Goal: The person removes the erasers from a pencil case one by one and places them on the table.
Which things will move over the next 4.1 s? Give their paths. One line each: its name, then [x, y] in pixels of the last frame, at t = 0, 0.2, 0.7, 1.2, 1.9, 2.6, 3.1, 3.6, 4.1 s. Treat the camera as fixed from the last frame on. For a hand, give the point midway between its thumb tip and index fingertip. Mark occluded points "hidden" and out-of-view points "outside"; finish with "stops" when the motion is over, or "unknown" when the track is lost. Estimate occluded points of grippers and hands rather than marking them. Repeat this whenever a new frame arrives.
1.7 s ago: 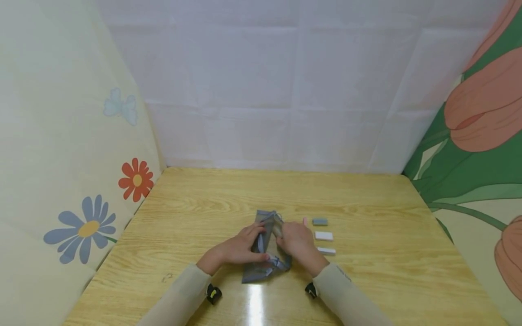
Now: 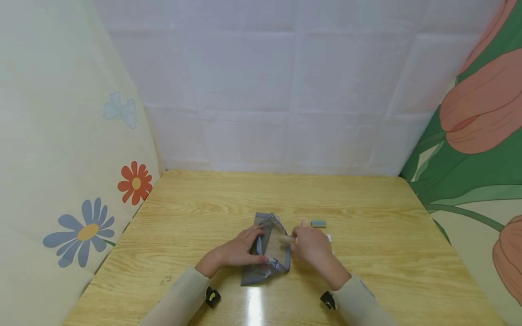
brown eraser: [287, 239] [290, 239] [298, 237] [307, 237] [317, 236] [328, 236] [332, 233] [335, 231] [338, 229]
right hand: [283, 242] [285, 241] [293, 239] [303, 240] [313, 238] [323, 236] [328, 233] [331, 231] [334, 228]

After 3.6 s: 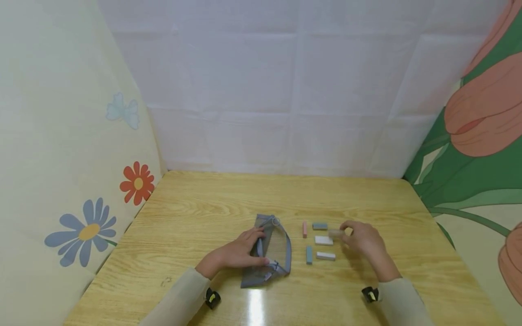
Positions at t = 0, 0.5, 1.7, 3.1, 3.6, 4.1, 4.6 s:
right hand: [332, 234] [335, 230] [335, 228] [319, 227] [310, 230] [300, 237] [290, 241]

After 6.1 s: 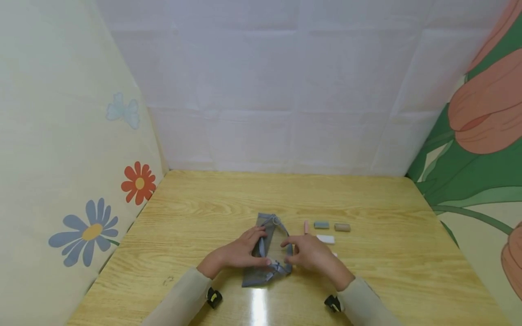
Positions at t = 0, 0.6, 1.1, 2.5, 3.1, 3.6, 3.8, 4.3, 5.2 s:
cream eraser: hidden hidden hidden [277, 258] [281, 249] [287, 242] [290, 239] [300, 233] [315, 228]
right hand: [274, 253] [271, 259] [270, 263] [270, 259] [271, 252] [276, 245] [280, 242] [291, 235] [306, 230]

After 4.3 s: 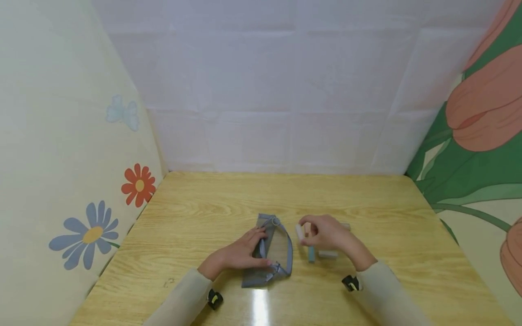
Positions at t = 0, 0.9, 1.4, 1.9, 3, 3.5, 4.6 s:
cream eraser: [300, 233] [315, 228] [325, 226] [333, 227] [344, 233] [347, 234] [349, 238]
right hand: [291, 235] [307, 229] [315, 228] [323, 228] [335, 233] [339, 235] [340, 239]

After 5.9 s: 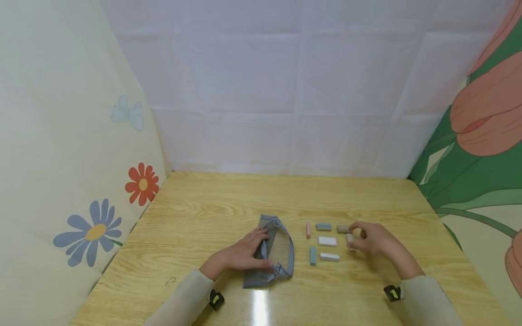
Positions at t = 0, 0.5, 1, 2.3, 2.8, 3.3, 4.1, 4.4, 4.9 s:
right hand: [339, 238] [330, 234] [322, 232] [295, 238] [288, 243] [280, 248] [270, 256] stops

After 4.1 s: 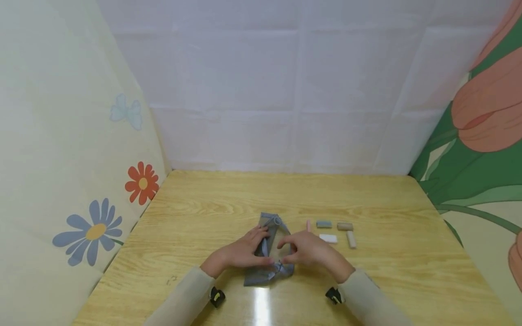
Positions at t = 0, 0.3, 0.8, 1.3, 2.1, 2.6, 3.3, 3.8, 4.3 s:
right hand: [271, 255] [269, 257] [270, 256] [270, 262] [266, 264] [270, 268] [269, 266] [270, 263] [277, 250]

